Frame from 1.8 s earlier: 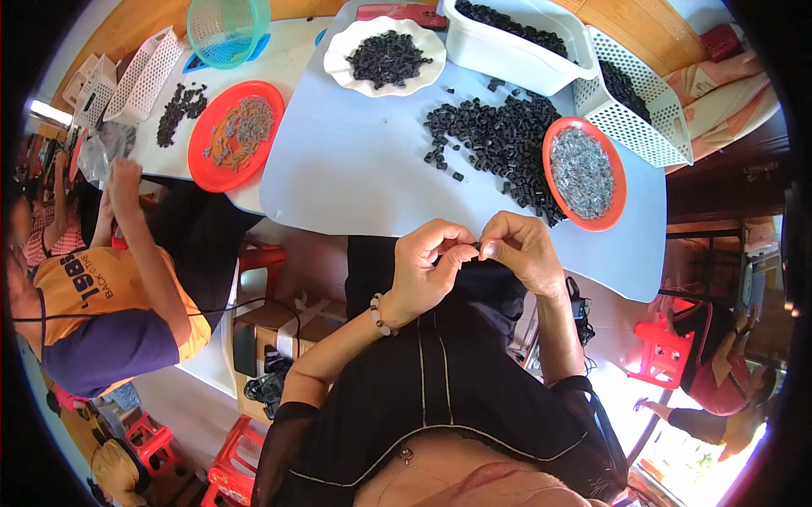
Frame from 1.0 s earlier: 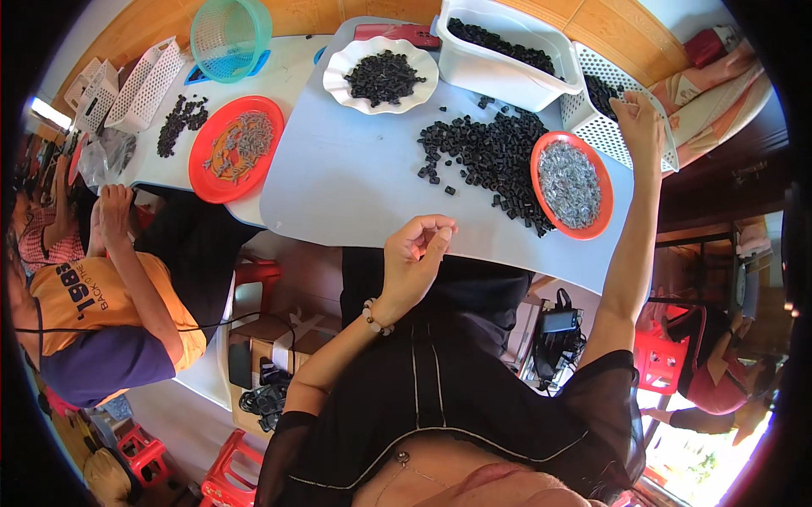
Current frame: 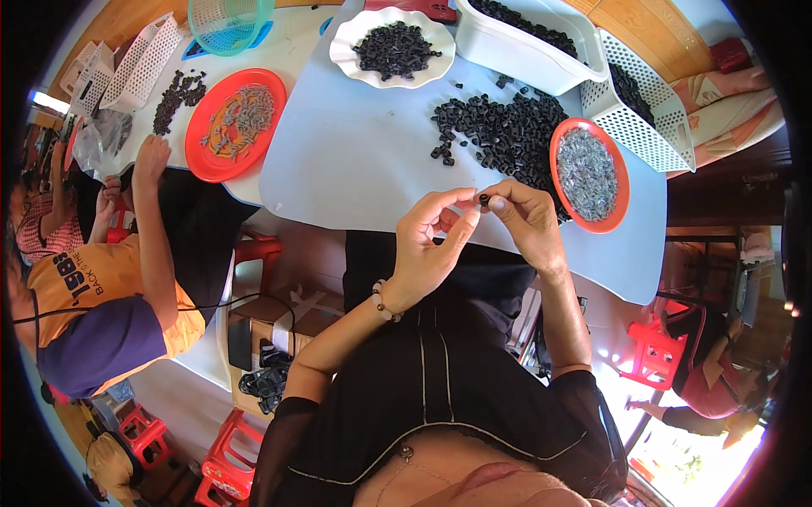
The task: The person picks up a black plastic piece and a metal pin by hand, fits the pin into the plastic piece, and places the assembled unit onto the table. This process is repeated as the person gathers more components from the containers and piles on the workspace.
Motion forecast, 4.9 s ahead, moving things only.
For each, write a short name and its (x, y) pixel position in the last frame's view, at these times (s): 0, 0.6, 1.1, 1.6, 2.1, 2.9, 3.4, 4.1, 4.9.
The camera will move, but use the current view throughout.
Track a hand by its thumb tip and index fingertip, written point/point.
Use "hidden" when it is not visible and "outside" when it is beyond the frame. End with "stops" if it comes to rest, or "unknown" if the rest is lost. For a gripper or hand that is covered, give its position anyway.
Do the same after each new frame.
small black plastic piece: (483, 200) (484, 210) (482, 215) (493, 211) (546, 196) (609, 179) hidden hidden hidden
small metal pin: hidden hidden hidden hidden hidden (593, 182) (595, 172) (570, 174) (537, 177)
left hand: (471, 217)/(469, 192) (478, 220)/(481, 205) (476, 219)/(477, 210) (485, 220)/(486, 206) (588, 174)/(586, 170) (596, 180)/(596, 174) (588, 172)/(589, 167) (569, 153)/(569, 154) (532, 179)/(533, 174)
right hand: (490, 199)/(480, 197) (520, 205)/(516, 202) (603, 181)/(609, 181) (601, 167)/(598, 162) (608, 171)/(605, 165) (604, 178)/(602, 174) (597, 180)/(601, 171) (576, 174)/(582, 168) (540, 186)/(544, 180)

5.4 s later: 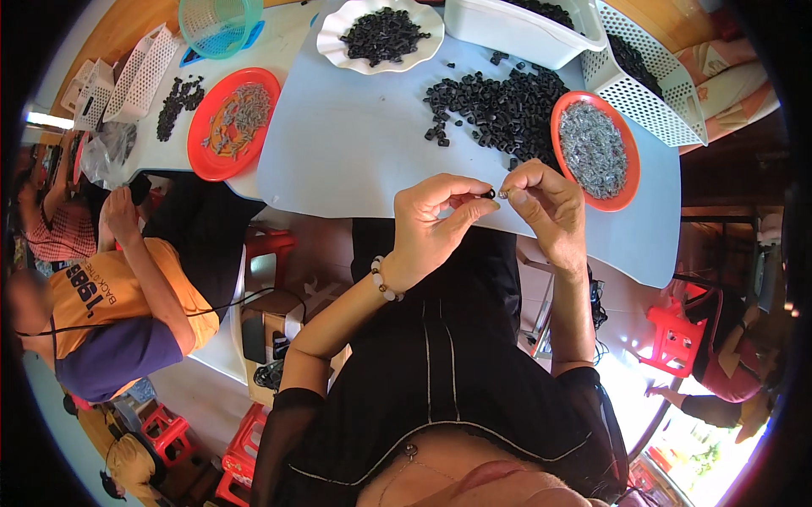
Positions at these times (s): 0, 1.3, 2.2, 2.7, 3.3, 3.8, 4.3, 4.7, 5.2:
small black plastic piece: (488, 194) (516, 190) (523, 181) hidden hidden hidden hidden hidden hidden
small metal pin: (501, 194) (524, 191) hidden hidden hidden hidden hidden hidden hidden
left hand: (487, 206)/(483, 185) (518, 200)/(523, 183) (519, 176)/(523, 190) (539, 164)/(536, 156) (576, 157)/(582, 149) (578, 158)/(578, 148) (574, 164)/(578, 155) (574, 167)/(577, 158) (581, 153)/(577, 164)
right hand: (510, 193)/(509, 191) (533, 183)/(529, 190) (532, 176)/(538, 175) (558, 161)/(552, 166) (592, 148)/(576, 158) (591, 152)/(580, 159) (589, 160)/(581, 167) (588, 160)/(581, 169) (596, 162)/(595, 160)

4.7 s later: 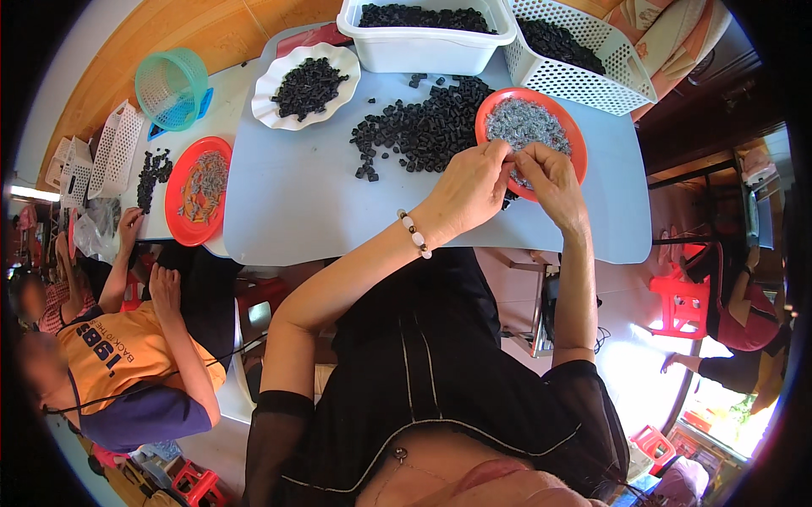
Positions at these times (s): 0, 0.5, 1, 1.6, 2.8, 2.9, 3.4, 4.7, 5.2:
small black plastic piece: hidden hidden hidden (422, 226) (417, 231) (421, 231) (408, 224) (404, 233) (416, 246)
small black plastic piece: hidden hidden hidden hidden hidden hidden hidden (421, 225) (427, 244)
left hand: (505, 168)/(505, 158) (507, 152)/(507, 164) (484, 179)/(490, 187) (413, 212)/(427, 198) (407, 216)/(418, 206) (409, 217)/(420, 210) (406, 229)/(403, 218) (399, 238)/(403, 225) (414, 253)/(414, 240)
right hand: (520, 156)/(517, 167) (527, 156)/(528, 155) (494, 178)/(495, 175) (434, 223)/(439, 215) (429, 238)/(421, 224) (430, 235)/(424, 221) (416, 221)/(419, 217) (424, 218)/(416, 215) (433, 239)/(436, 238)

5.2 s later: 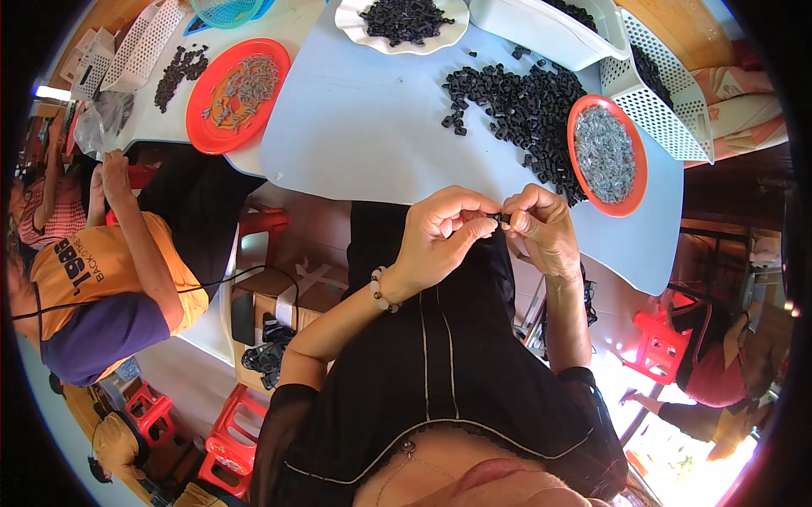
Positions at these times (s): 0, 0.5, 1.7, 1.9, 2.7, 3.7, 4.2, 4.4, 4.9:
left hand: (490, 223)/(494, 210) (491, 226)/(494, 215) (490, 219)/(494, 212) (485, 216)/(497, 208) (486, 226)/(493, 215) (502, 212)/(503, 200) (486, 209)/(488, 204) (485, 209)/(488, 204) (505, 196)/(505, 168)
right hand: (516, 215)/(513, 215) (504, 220)/(509, 220) (512, 215)/(490, 208) (514, 217)/(484, 203) (507, 218)/(484, 214) (664, 93)/(667, 77) (533, 134)/(538, 127) (530, 133)/(535, 130) (522, 172)/(517, 174)

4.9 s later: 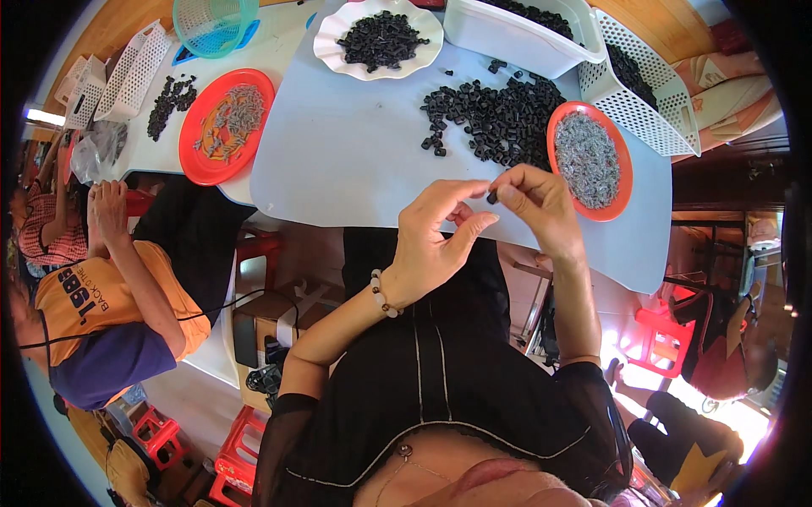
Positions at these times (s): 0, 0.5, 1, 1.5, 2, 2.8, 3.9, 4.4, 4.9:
small black plastic piece: (492, 196) (469, 213) (476, 215) hidden hidden hidden (484, 227) (475, 223) (468, 217)
small metal pin: hidden hidden hidden (590, 164) (594, 170) (590, 156) (489, 225) hidden hidden
left hand: (484, 215)/(483, 187) (468, 222)/(469, 209) (474, 224)/(476, 210) (555, 168)/(560, 157) (586, 175)/(586, 171) (585, 154)/(579, 157) (480, 233)/(479, 221) (472, 232)/(472, 218) (467, 227)/(465, 213)
right hand: (500, 189)/(495, 191) (572, 173)/(576, 165) (590, 159)/(589, 161) (598, 161)/(589, 169) (602, 169)/(593, 178) (596, 163)/(598, 156) (491, 222)/(500, 223) (484, 196)/(489, 190) (479, 149)/(478, 141)

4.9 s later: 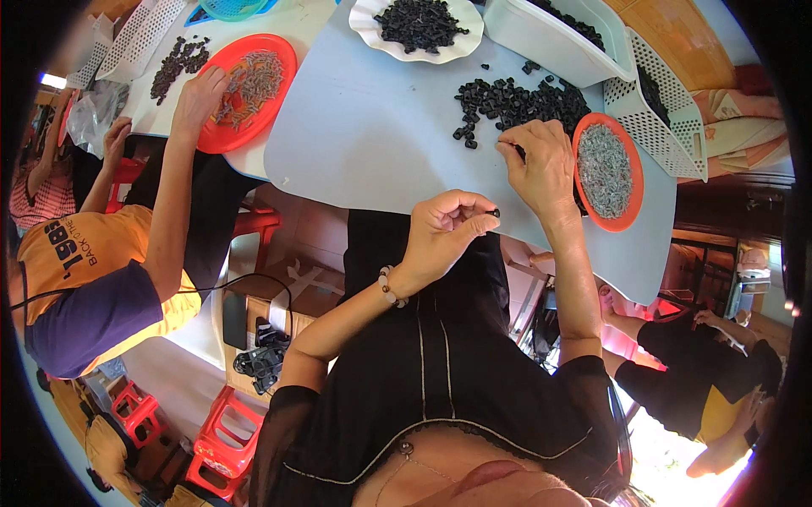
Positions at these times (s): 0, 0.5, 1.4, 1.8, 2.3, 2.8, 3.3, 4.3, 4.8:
small black plastic piece: (495, 213) (496, 217) (504, 246) (501, 243) (500, 241) hidden hidden hidden hidden
small black plastic piece: hidden (517, 197) (508, 246) (504, 243) (505, 241) hidden hidden hidden hidden
left hand: (493, 222)/(492, 208) (492, 226)/(492, 211) (493, 245)/(496, 240) (492, 241)/(495, 237) (493, 247)/(494, 240) (495, 238)/(498, 232) (498, 210)/(503, 201) (492, 206)/(498, 197) (503, 216)/(508, 207)
right hand: (508, 146)/(509, 138) (524, 193)/(520, 187) (511, 241)/(515, 247) (507, 239)/(509, 249) (511, 235)/(508, 241) (503, 229)/(509, 237) (667, 107)/(667, 107) (506, 211)/(504, 200) (593, 168)/(596, 159)

